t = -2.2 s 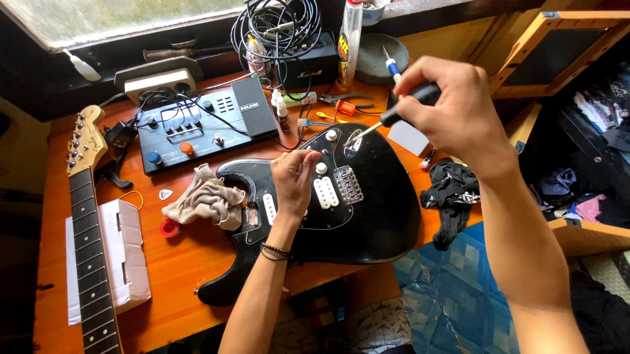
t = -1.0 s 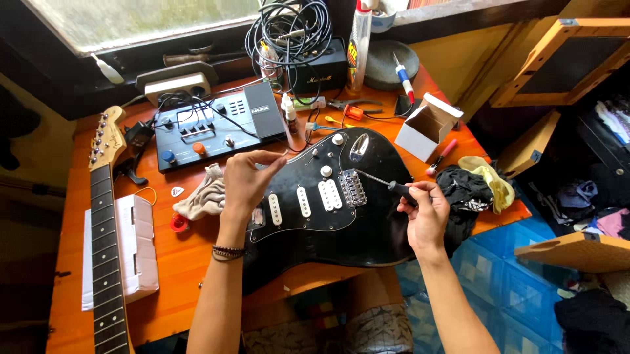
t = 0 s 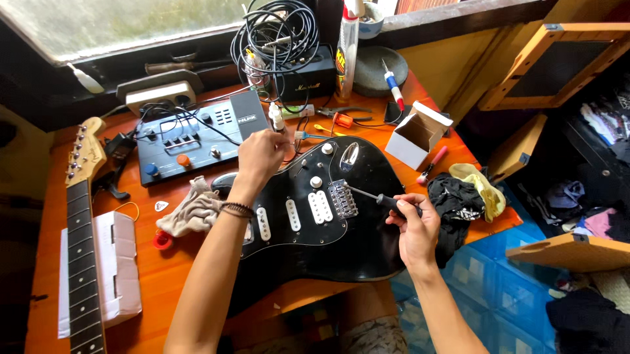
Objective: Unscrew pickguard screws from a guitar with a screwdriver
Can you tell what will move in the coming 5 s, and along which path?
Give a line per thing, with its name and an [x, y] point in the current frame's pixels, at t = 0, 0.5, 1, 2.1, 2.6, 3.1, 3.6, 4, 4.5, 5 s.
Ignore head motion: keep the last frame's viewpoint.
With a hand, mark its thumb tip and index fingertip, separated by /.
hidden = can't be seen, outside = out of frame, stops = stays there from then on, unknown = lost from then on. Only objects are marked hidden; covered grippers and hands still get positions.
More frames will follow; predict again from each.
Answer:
left hand: [286, 146]/[291, 144] [303, 143]/[304, 146] [306, 144]/[300, 140] [293, 162]/[286, 170] [284, 160]/[284, 163] [289, 152]/[285, 155] [295, 154]/[298, 150] [298, 150]/[308, 140] [296, 150]/[299, 143] [276, 188]/[283, 176]

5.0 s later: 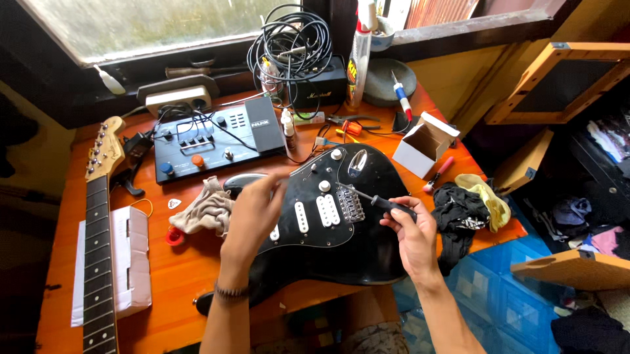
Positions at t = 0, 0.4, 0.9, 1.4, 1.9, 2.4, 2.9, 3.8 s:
black-handled screwdriver: [377, 201] [366, 202] [334, 221] [365, 219] [375, 224] [374, 232] [368, 233] [362, 230]
left hand: [286, 186]/[293, 175] [319, 226]/[323, 222] [329, 210]/[337, 202] [175, 135]/[194, 139] [161, 101]/[166, 114] [196, 101]/[192, 101] [201, 97]/[194, 105] [197, 111]/[196, 113]
right hand: [393, 209]/[397, 201] [384, 217]/[387, 209] [327, 228]/[333, 217] [371, 235]/[377, 221] [382, 241]/[385, 227] [381, 249]/[383, 236] [376, 250]/[379, 239] [373, 247]/[375, 235]

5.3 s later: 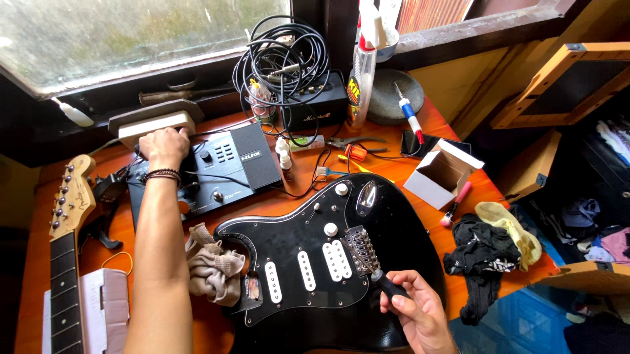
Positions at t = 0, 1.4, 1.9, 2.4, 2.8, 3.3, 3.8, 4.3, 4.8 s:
black-handled screwdriver: [380, 278] [383, 276] [384, 275] [392, 271] [425, 259] [408, 235] [403, 225] [395, 221] [390, 237]
left hand: [187, 128]/[174, 142] [192, 126]/[190, 134] [207, 132]/[200, 131] [192, 123]/[200, 119] [285, 204]/[300, 193] [321, 238]/[328, 222] [330, 231]/[331, 223] [326, 232]/[333, 220] [340, 249]/[345, 233]
right hand: [395, 298]/[396, 284] [397, 297]/[397, 283] [399, 295]/[398, 280] [409, 290]/[406, 276] [454, 268]/[458, 256] [417, 229]/[432, 216] [409, 218]/[422, 209] [397, 214]/[409, 201] [391, 225]/[399, 214]

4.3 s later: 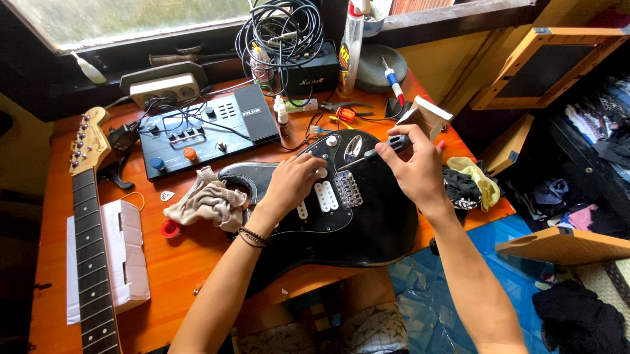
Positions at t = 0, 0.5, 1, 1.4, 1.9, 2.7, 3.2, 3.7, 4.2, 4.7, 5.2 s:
black-handled screwdriver: [376, 151] [372, 166] [358, 160] [352, 159] [352, 154] [345, 166] [344, 164] [348, 159] [347, 163] [344, 161] [348, 166]
left hand: [319, 175]/[325, 165] [331, 187]/[335, 173] [334, 188]/[335, 185] [335, 188]/[335, 185] [340, 179]/[344, 176] [339, 181]/[340, 178] [341, 179]/[340, 177] stops
right hand: [378, 145]/[388, 135] [373, 155]/[380, 147] [357, 152]/[364, 143] [348, 155]/[352, 145] [344, 155]/[351, 146] [338, 150]/[355, 149] [342, 159]/[350, 159] [326, 127]/[368, 152] [335, 152]/[355, 140] [352, 163]/[346, 151] [332, 146]/[360, 143]

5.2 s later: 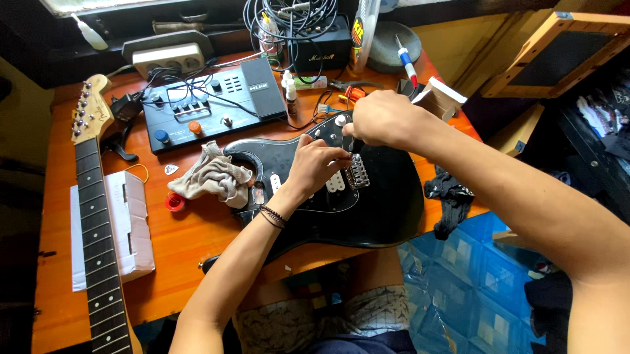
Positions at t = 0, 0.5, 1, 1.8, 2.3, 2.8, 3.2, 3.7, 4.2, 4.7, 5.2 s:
black-handled screwdriver: [356, 146] [353, 144] [350, 144] [351, 140] [354, 147] [354, 134] [354, 147] [353, 137] [352, 148] [352, 132] [355, 138]
right hand: [341, 125]/[370, 123] [356, 142]/[357, 131] [333, 118]/[368, 127] [357, 119]/[353, 128] [348, 135]/[359, 126] [344, 153]/[346, 125] [349, 139]/[358, 133] [355, 147]/[341, 143] [345, 140]/[366, 131] [334, 149]/[342, 128] [359, 141]/[356, 131]

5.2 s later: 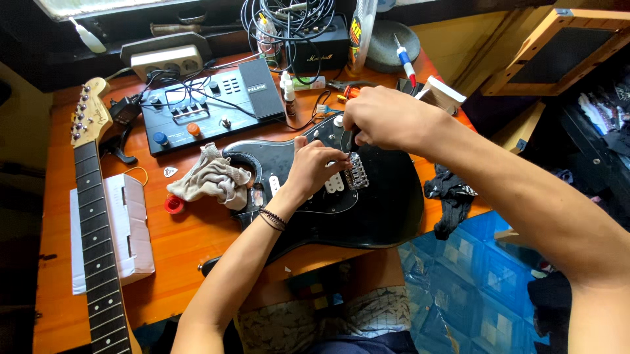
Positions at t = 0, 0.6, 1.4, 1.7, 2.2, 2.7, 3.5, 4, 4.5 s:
black-handled screwdriver: [354, 139] [352, 145] [349, 146] [347, 143] [347, 146] [350, 142] [347, 149] [345, 146] [348, 151]
right hand: [358, 142]/[355, 132] [333, 130]/[363, 122] [327, 132]/[357, 130] [352, 142]/[352, 135] [323, 129]/[359, 126] [348, 142]/[348, 148] [333, 145]/[346, 129] [340, 132]/[356, 128] [333, 141]/[347, 125]

